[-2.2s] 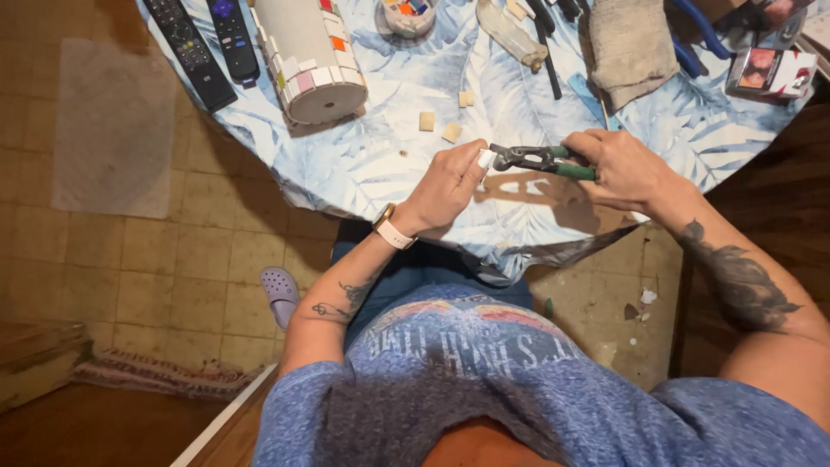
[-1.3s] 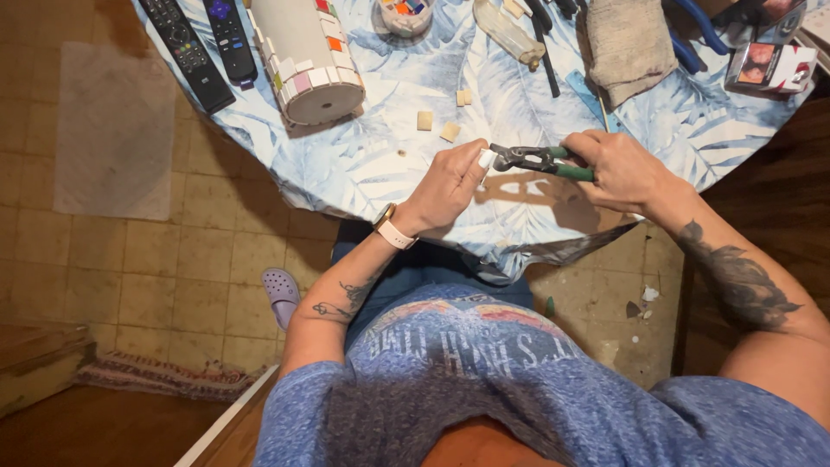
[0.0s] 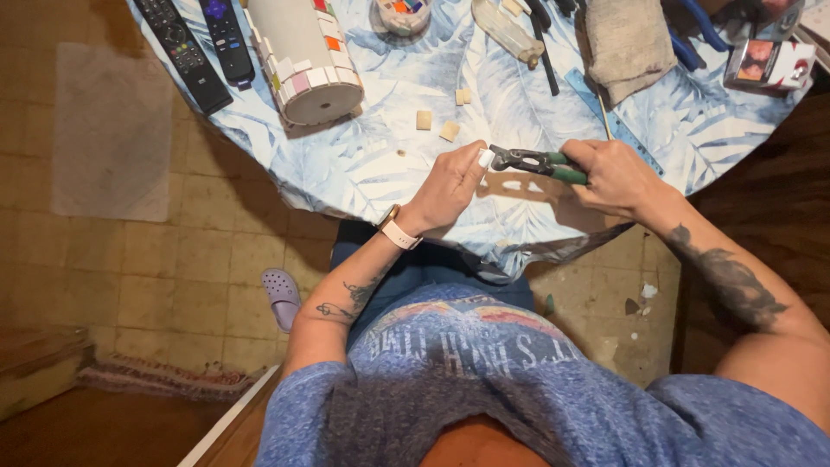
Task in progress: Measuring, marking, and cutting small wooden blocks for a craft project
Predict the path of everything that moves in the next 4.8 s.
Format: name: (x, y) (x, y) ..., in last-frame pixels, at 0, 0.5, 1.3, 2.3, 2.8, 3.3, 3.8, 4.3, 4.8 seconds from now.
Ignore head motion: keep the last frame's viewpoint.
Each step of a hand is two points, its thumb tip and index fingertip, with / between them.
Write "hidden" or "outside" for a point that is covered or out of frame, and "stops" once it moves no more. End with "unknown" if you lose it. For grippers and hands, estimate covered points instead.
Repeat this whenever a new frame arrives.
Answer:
green-handled tile nippers: (536, 162) (537, 159) (562, 148) (577, 144) (543, 155) (546, 163) (537, 170) stops
small square white and tan tile: (490, 158) (485, 156) hidden hidden (402, 166) stops
small square white and tan tile: (449, 131) (449, 131) (449, 131) (495, 173) (505, 156) (480, 155) (480, 159) (483, 160) (489, 160)
left hand: (483, 154)/(479, 176) (479, 155)/(477, 177) (472, 158)/(440, 130) (495, 162)/(484, 184) (511, 154)/(505, 170) (483, 154)/(474, 173) (479, 157)/(471, 175) (482, 156)/(474, 174) (483, 156)/(479, 171)
right hand: (566, 181)/(572, 167) (564, 177)/(566, 159) (580, 181)/(573, 148) (503, 187)/(516, 163) (494, 165)/(521, 140) (578, 186)/(573, 160) (560, 184)/(564, 166) (561, 179)/(568, 166) (567, 175)/(573, 165)

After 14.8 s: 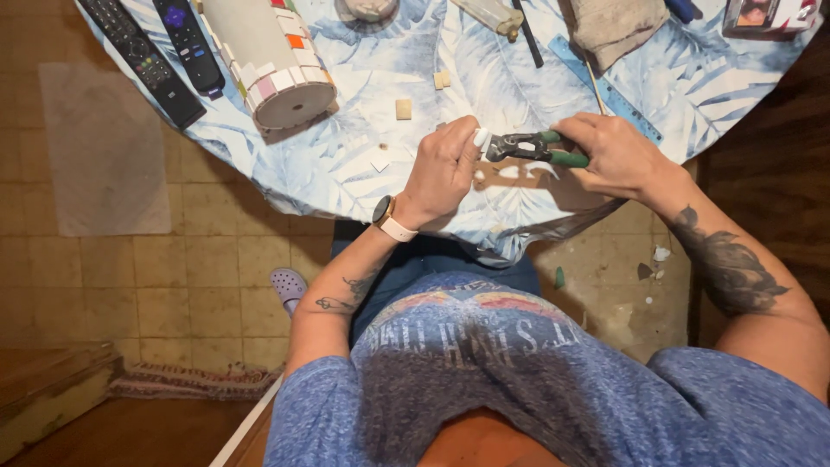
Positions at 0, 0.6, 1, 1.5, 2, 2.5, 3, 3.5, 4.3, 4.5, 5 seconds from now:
green-handled tile nippers: (534, 148) (536, 149) (534, 148) (564, 124) (600, 93) (587, 96) (585, 90) (572, 98) (548, 126) (543, 126) (534, 132)
small square white and tan tile: (485, 140) (487, 142) (485, 143) (474, 142) (417, 147) (349, 166) hidden hidden (352, 167) stops
small square white and tan tile: (403, 109) (403, 109) (403, 109) (403, 109) (403, 109) (403, 109) (403, 109) (416, 111) (484, 134) (483, 132) (463, 137)
left hand: (476, 134)/(472, 155) (478, 136)/(474, 156) (476, 137)/(472, 157) (469, 137)/(462, 162) (408, 140)/(416, 169) (340, 172)/(332, 181) (402, 138)/(391, 111) (409, 116)/(413, 102) (464, 141)/(468, 108) (464, 142)/(467, 112) (457, 132)/(455, 112)
right hand: (556, 157)/(557, 139) (558, 159)/(562, 144) (555, 157)/(558, 139) (564, 158)/(564, 140) (569, 122)/(552, 121) (549, 133)/(547, 131) (556, 124)/(547, 121) (547, 131)/(538, 129) (480, 145)/(511, 121) (480, 141)/(506, 123) (545, 148)/(551, 130)

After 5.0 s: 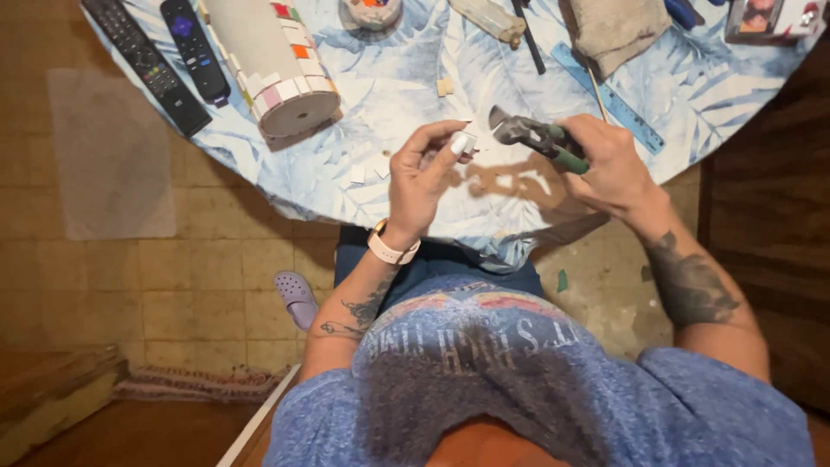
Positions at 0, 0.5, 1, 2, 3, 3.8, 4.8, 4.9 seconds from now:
green-handled tile nippers: (537, 137) (529, 146) (530, 147) (540, 151) (546, 152) stops
small square white and tan tile: (466, 143) (470, 140) (476, 144) (483, 150) (492, 147) stops
left hand: (460, 139)/(458, 119) (460, 139)/(461, 126) (469, 140)/(466, 130) (474, 147)/(474, 163) (485, 141)/(481, 163) (486, 139)/(481, 162) (487, 145)/(484, 162) (488, 146)/(481, 165)
right hand: (548, 154)/(553, 136) (558, 164)/(563, 142) (563, 164)/(564, 139) (582, 158)/(575, 147) (580, 161)/(577, 143) (582, 159)/(584, 147) (593, 160)/(578, 132) (597, 162)/(575, 128)

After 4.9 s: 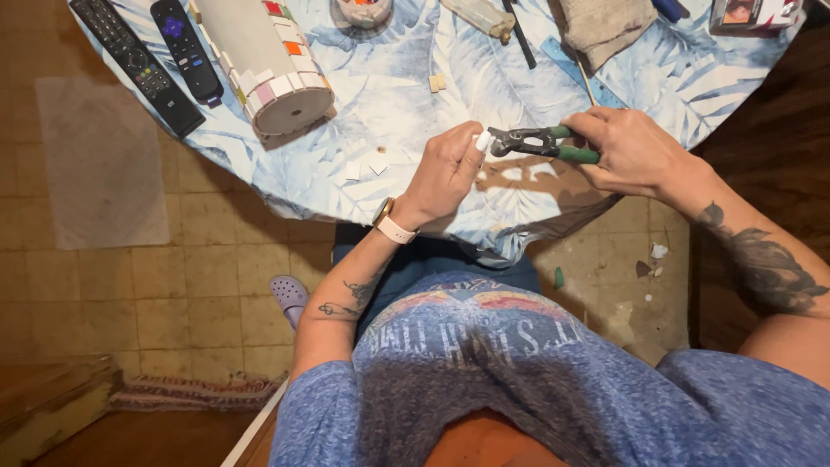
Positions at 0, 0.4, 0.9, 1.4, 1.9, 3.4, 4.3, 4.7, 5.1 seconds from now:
green-handled tile nippers: (539, 143) (539, 143) (543, 145) (545, 147) (545, 153) (546, 149) (549, 148) (549, 155) (541, 160)
right hand: (588, 156)/(565, 123) (575, 152)/(571, 134) (577, 151)/(581, 151) (578, 152)/(587, 155) (585, 163)/(569, 144) (581, 160)/(569, 134) (587, 158)/(578, 148) (597, 169)/(572, 146) (583, 169)/(564, 147)

